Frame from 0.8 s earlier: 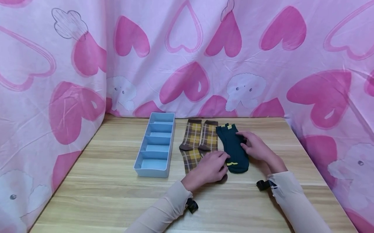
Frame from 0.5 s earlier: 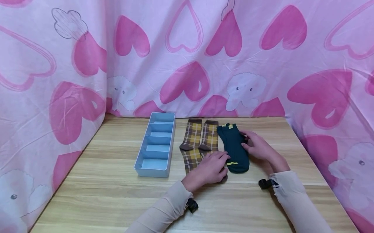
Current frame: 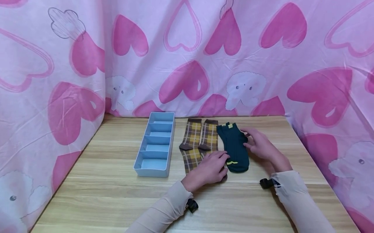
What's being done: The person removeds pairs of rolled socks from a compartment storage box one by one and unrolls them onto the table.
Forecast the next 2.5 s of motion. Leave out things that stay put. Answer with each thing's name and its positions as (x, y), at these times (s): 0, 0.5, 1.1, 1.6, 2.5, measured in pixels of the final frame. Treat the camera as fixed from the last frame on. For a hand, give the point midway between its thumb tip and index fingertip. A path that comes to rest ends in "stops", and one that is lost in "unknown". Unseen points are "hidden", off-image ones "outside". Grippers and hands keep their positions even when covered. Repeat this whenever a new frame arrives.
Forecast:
dark green ankle sock with yellow marks: (235, 146) (236, 147) (243, 144) (251, 144) (253, 146)
right hand: (244, 137) (244, 139) (249, 141) (254, 140) (255, 142)

